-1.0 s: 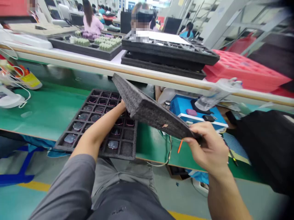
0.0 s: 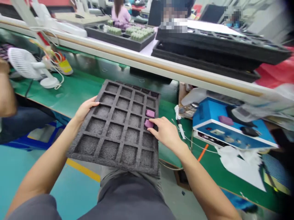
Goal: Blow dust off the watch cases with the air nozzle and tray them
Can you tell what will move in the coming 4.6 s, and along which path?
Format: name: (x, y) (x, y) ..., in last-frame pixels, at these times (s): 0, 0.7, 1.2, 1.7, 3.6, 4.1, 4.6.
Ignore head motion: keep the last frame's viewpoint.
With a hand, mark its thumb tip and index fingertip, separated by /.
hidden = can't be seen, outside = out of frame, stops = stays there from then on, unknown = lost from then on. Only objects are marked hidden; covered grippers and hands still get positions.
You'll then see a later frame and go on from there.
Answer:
dark grey foam grid tray: (119, 127) (82, 121) (90, 127) (96, 131) (118, 100) hidden hidden
purple watch case: (149, 123) (139, 115) (147, 129) (147, 141) hidden (177, 141) (177, 141)
purple watch case: (150, 113) (119, 103) (122, 108) (126, 112) hidden (175, 128) (175, 128)
left hand: (102, 103)/(106, 95) (65, 107)/(73, 101) unknown
right hand: (149, 127)/(148, 121) (142, 126)/(141, 116) (142, 124)/(145, 125) (150, 138)/(147, 136) (161, 138)/(164, 122) outside (219, 190)/(214, 190)

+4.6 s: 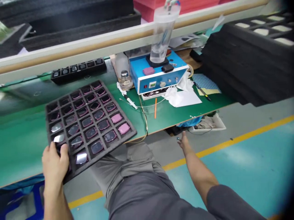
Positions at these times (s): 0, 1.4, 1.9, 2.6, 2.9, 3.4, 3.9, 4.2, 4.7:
thin air nozzle with clear hose: (122, 100) (120, 97) (122, 102) (122, 104) (122, 104) (119, 104) (116, 104) stops
right hand: (185, 130)/(183, 131) (117, 93)/(117, 94) (117, 98)/(115, 98) (117, 100)/(114, 99) (117, 100)/(114, 100) (116, 99)/(113, 100) (114, 96)/(112, 98) stops

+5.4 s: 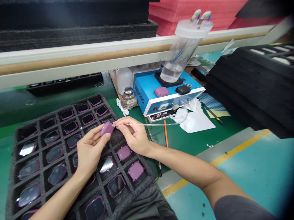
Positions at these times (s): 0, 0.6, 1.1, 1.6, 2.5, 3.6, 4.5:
purple watch case: (107, 129) (107, 129) (108, 128) (108, 129) (108, 129) (117, 140) (117, 140)
purple watch case: (108, 119) (108, 119) (108, 119) (108, 119) (108, 119) (113, 132) (112, 133)
left hand: (112, 133)/(106, 124) (112, 134)/(106, 124) (112, 133)/(105, 123) (113, 133)/(106, 124) (113, 132)/(109, 126) (118, 136)/(112, 131) (118, 137)/(112, 132)

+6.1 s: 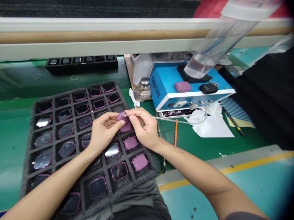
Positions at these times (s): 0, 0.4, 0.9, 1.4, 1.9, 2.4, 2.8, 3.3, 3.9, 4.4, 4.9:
purple watch case: (123, 117) (121, 119) (122, 117) (122, 117) (123, 118) (120, 115) (118, 111) stops
purple watch case: (113, 98) (113, 98) (113, 98) (113, 98) (113, 98) (113, 98) (114, 98) (122, 117) (121, 117) (121, 117) (122, 114)
left hand: (128, 124)/(122, 118) (128, 124)/(122, 118) (128, 123)/(122, 118) (128, 123)/(122, 118) (128, 122)/(123, 117) (119, 109)/(125, 108) (115, 101)/(116, 96) (127, 120)/(122, 114) stops
right hand: (132, 116)/(127, 116) (131, 117)/(127, 117) (131, 117)/(127, 117) (131, 117)/(127, 116) (132, 117)/(127, 116) (137, 113)/(132, 112) (137, 113)/(133, 112) (135, 116)/(131, 114) stops

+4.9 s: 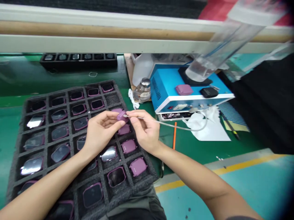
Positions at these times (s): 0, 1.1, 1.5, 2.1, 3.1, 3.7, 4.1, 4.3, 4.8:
purple watch case: (122, 117) (124, 116) (123, 116) (122, 116) (112, 100) stops
purple watch case: (107, 87) (107, 87) (107, 87) (107, 87) hidden (123, 119) stops

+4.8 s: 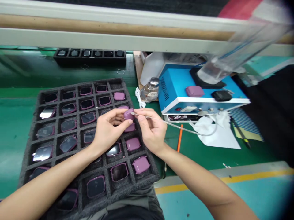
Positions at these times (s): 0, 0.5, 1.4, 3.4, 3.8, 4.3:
purple watch case: (130, 115) (132, 113) (132, 113) (110, 90) stops
purple watch case: (119, 172) (119, 172) (119, 172) (119, 172) (117, 164) (118, 135)
thin air nozzle with clear hose: (136, 114) (136, 112) (137, 112) (136, 114) (133, 118) (134, 121)
right hand: (140, 116)/(136, 115) (140, 115)/(136, 113) (139, 115)/(135, 113) (144, 117)/(139, 115) (140, 119)/(137, 118) (141, 122)/(138, 120)

